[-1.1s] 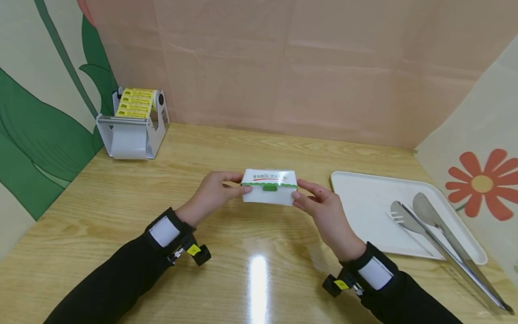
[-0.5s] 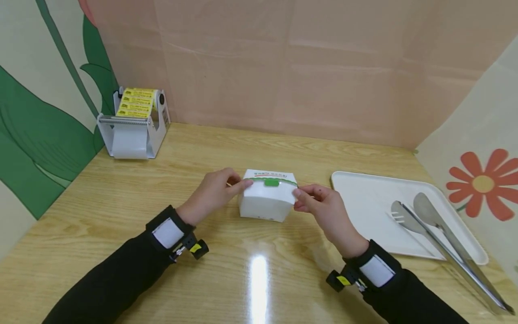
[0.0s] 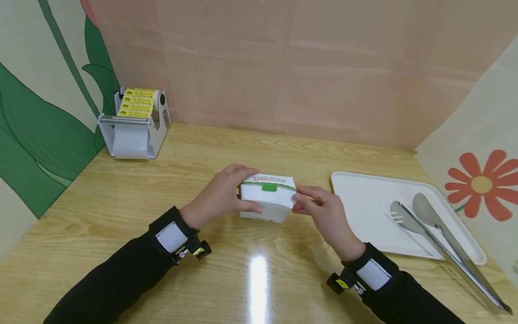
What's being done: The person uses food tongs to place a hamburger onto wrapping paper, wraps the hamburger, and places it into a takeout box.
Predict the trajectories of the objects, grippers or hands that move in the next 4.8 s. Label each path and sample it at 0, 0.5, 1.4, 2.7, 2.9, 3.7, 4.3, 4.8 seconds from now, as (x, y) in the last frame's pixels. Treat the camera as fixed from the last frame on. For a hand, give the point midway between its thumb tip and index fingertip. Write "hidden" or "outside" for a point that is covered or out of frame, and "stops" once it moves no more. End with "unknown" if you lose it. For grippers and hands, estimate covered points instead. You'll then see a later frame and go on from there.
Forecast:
right hand: (308, 191) (305, 193) (300, 189) (288, 186) (288, 186) (306, 198) (305, 206) (307, 210)

